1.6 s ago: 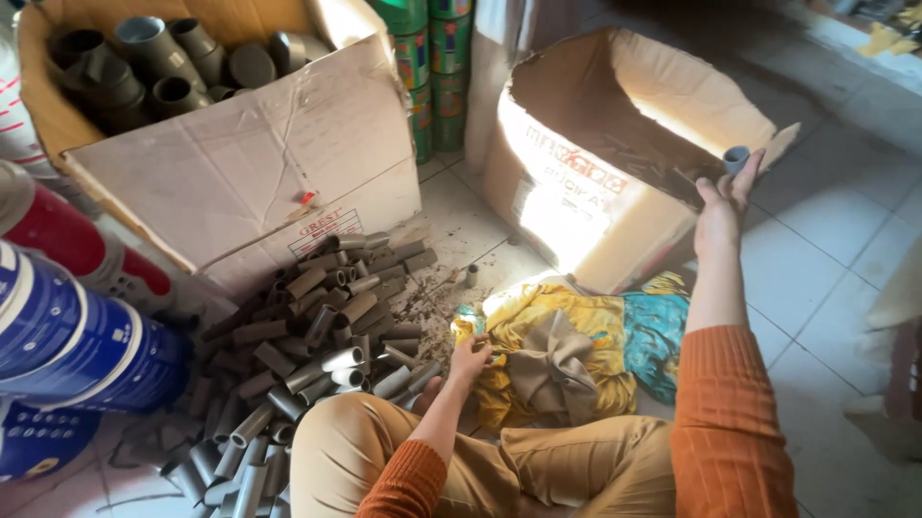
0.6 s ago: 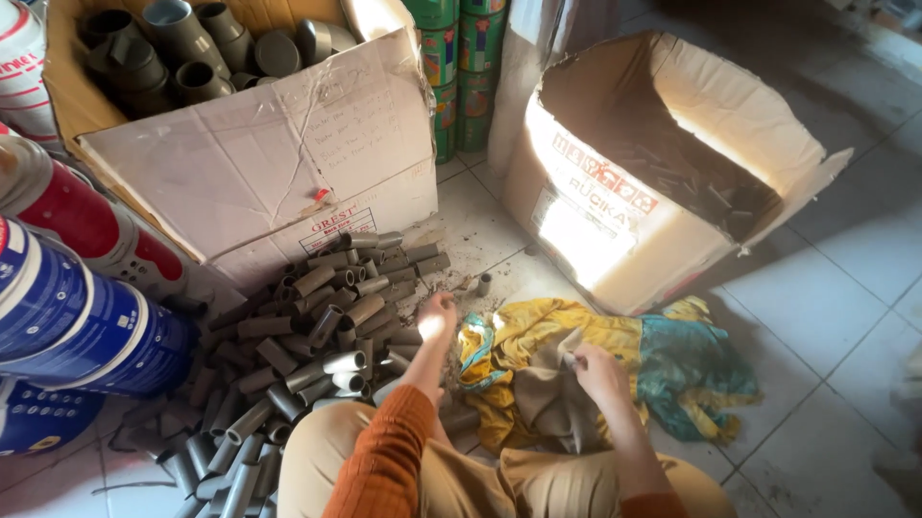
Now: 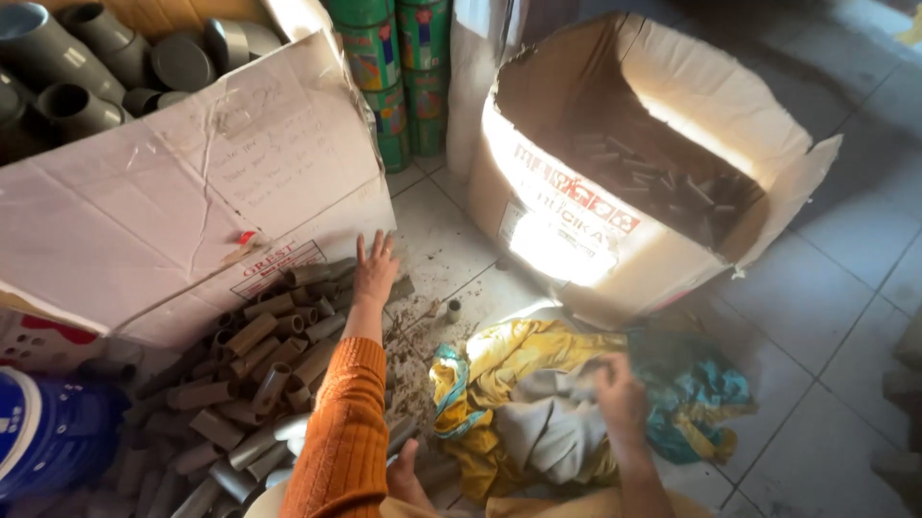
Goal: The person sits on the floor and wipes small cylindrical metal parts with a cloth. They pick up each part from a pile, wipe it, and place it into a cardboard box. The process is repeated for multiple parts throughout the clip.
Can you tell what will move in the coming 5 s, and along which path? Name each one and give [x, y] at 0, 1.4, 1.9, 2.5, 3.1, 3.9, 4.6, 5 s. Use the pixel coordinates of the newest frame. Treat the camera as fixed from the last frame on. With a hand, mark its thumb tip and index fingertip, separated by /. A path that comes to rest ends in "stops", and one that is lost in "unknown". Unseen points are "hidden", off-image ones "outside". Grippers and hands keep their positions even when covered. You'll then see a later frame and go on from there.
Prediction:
short grey pipe coupling: hidden [468, 407] [464, 410] [455, 407] [456, 405] [481, 411] [460, 403] [455, 393]
yellow and teal cloth: [569, 377] [569, 383] [573, 389] [569, 392] [570, 398] [575, 399] [569, 417] [570, 421]
beige rag: [559, 424] [587, 460] stops
left hand: [391, 269]/[392, 267] [460, 413]/[453, 408] [460, 417]/[452, 408] [460, 400]/[448, 407] [457, 401]/[448, 396] [468, 403]/[457, 394] [464, 387]/[450, 389] [455, 380]/[446, 387]
right hand: [604, 373]/[603, 361] [488, 411]/[489, 397] [484, 413]/[482, 398] [476, 426]/[468, 400] [472, 427]/[464, 405] [499, 434]/[490, 424] [476, 434]/[479, 416] [476, 431]/[480, 417]

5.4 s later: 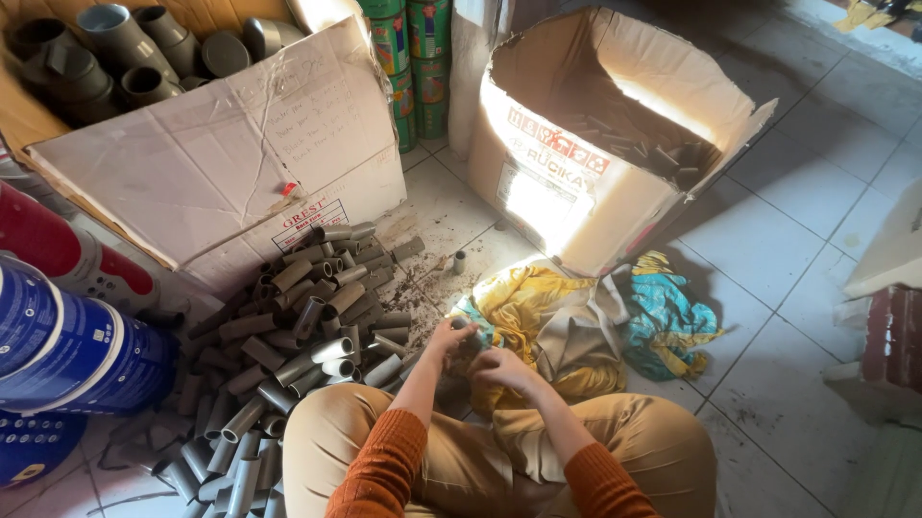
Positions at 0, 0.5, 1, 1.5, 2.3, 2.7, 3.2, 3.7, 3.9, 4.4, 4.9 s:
short grey pipe coupling: [467, 335] [467, 317] [482, 335] [459, 322] [490, 339] [488, 346] [450, 307] [472, 319] [477, 315] [470, 332] [485, 336]
yellow and teal cloth: [565, 317] [572, 321] [578, 323] [589, 324] stops
beige rag: [581, 334] [581, 334] [581, 334] [578, 334] [533, 334] stops
left hand: [481, 323]/[467, 319] [476, 330]/[474, 309] [467, 336]/[476, 325] [461, 306]/[454, 308] [504, 351]/[506, 329] [492, 359]/[501, 339] [465, 313]/[457, 299] [481, 315]/[469, 307] [481, 308]/[471, 293] [475, 315]/[465, 325] [502, 327]/[498, 326]
right hand: [474, 375]/[472, 366] [496, 341]/[502, 317] [492, 348]/[488, 332] [594, 307]/[611, 304] [516, 393]/[512, 386] [514, 370]/[503, 333] [532, 330]/[520, 311] [489, 379]/[482, 363] [497, 364]/[480, 332] [505, 344]/[478, 325] [499, 333]/[489, 316]

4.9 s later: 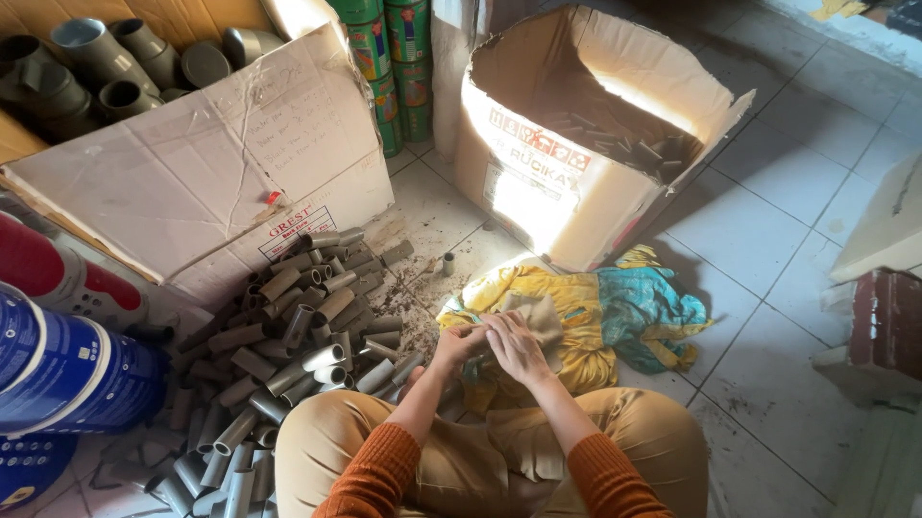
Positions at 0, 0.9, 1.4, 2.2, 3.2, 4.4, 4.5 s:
short grey pipe coupling: [474, 337] [476, 326] [489, 321] [505, 325] [611, 222] hidden hidden
yellow and teal cloth: [573, 318] [573, 318] [573, 318] [573, 318] [573, 318] [547, 311] [552, 310]
beige rag: [524, 327] [509, 325] [531, 325] [543, 349] [572, 344] stops
left hand: [491, 327]/[486, 326] [486, 337]/[474, 294] [487, 323]/[482, 319] [498, 332]/[496, 335] [477, 314]/[479, 310] [444, 313]/[441, 313] [425, 299]/[423, 299]
right hand: [487, 333]/[476, 317] [490, 330]/[481, 306] [537, 304]/[530, 292] [533, 294]/[544, 290] [633, 218]/[630, 220] [519, 336]/[519, 317] [515, 335]/[516, 322]

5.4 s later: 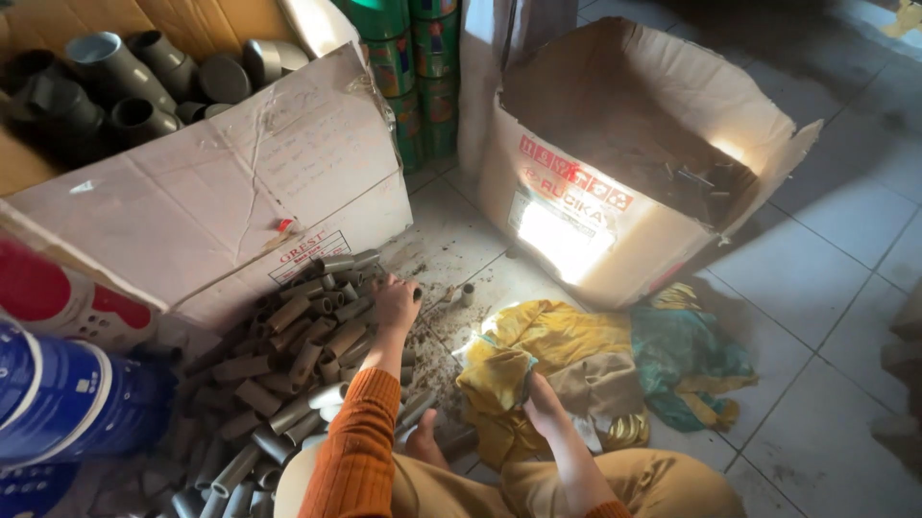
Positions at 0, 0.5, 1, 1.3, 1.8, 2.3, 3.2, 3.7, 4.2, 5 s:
short grey pipe coupling: [409, 292] [477, 399] [469, 396] [470, 386] [468, 388] [473, 386] [474, 384] [472, 385] [470, 387] [480, 372]
yellow and teal cloth: [591, 360] [601, 380] [597, 373] [602, 377] [604, 383] [601, 374] stops
left hand: [421, 301]/[416, 289] [480, 405]/[462, 393] [485, 411]/[464, 395] [476, 403]/[464, 388] [470, 403]/[466, 389] [485, 403]/[465, 391] [476, 378]/[463, 383] [483, 399]/[475, 375] [485, 398]/[463, 388] [467, 399]/[458, 391]
right hand: [520, 369]/[502, 371] [523, 386]/[538, 370] [516, 409]/[511, 401] [503, 409]/[486, 389] [505, 408]/[490, 379] [512, 391]/[503, 376] [499, 408]/[493, 376] [494, 412]/[491, 374] [497, 420]/[490, 373] [509, 403]/[510, 361]

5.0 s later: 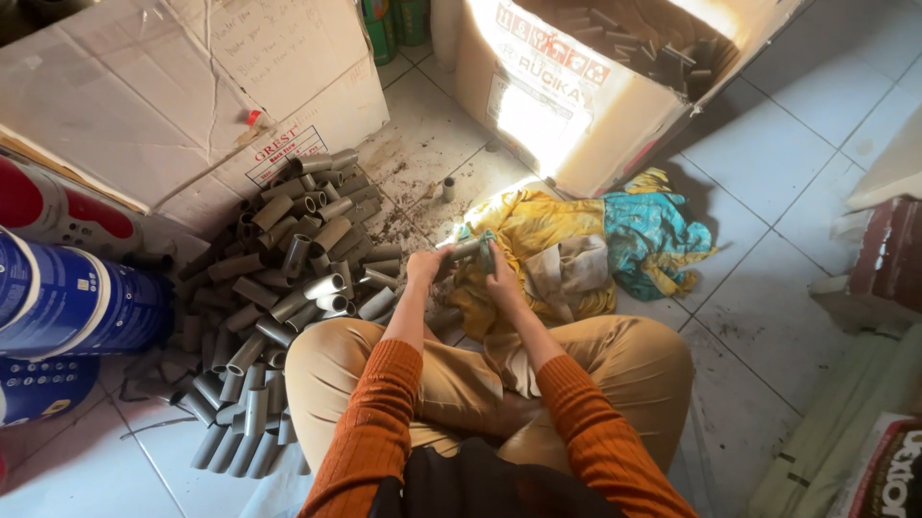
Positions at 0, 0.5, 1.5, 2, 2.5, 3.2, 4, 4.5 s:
short grey pipe coupling: [462, 252] [463, 258] [450, 259] [479, 245] [447, 243] [454, 265] [487, 262] [461, 264]
yellow and teal cloth: [569, 242] [571, 241] [570, 242] [574, 236] [583, 241] stops
left hand: [451, 276]/[443, 270] [466, 251]/[443, 263] [473, 240]/[459, 255] [482, 261]/[473, 260] [461, 245]/[440, 231] [465, 241]/[453, 247] [493, 261]/[500, 247] [472, 238]/[475, 245]
right hand: [489, 274]/[489, 236] [488, 256]/[483, 237] [476, 258]/[469, 247] [481, 263]/[491, 229] [489, 249]/[491, 240] [480, 269]/[478, 236] [502, 230]/[501, 233] [477, 252]/[480, 222]

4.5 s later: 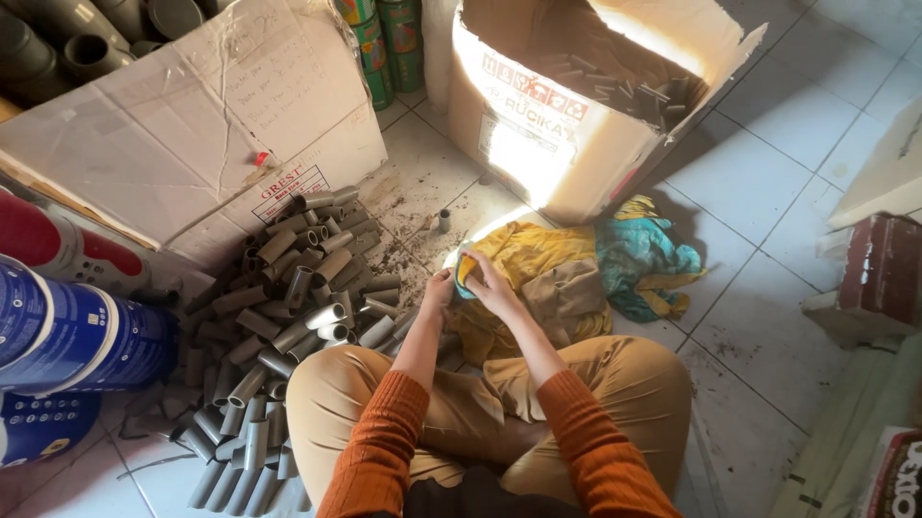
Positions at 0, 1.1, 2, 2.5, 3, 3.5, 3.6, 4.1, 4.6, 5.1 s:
short grey pipe coupling: [455, 289] [473, 273] [478, 260] [483, 260] [467, 265] [487, 269] [497, 271] [507, 293] [501, 273] [469, 265]
beige rag: [565, 295] [555, 293] [531, 294] [530, 287] [516, 286] [524, 288] [528, 289] [525, 314] [528, 302] [501, 287]
left hand: [464, 264]/[468, 271] [464, 267]/[467, 268] [484, 256]/[474, 231] [492, 253]/[476, 229] [453, 253]/[446, 261] [496, 262]/[489, 275] [503, 268]/[501, 275] [514, 306]/[520, 289] [497, 293]/[485, 265] [474, 263]/[469, 251]
right hand: [469, 277]/[471, 248] [565, 269]/[570, 275] [489, 314]/[483, 306] [500, 308]/[495, 307] [523, 278]/[504, 272] [498, 275]/[500, 259] [514, 265]/[510, 260] [503, 280]/[506, 286] [532, 248]/[521, 257] [482, 277]/[492, 262]

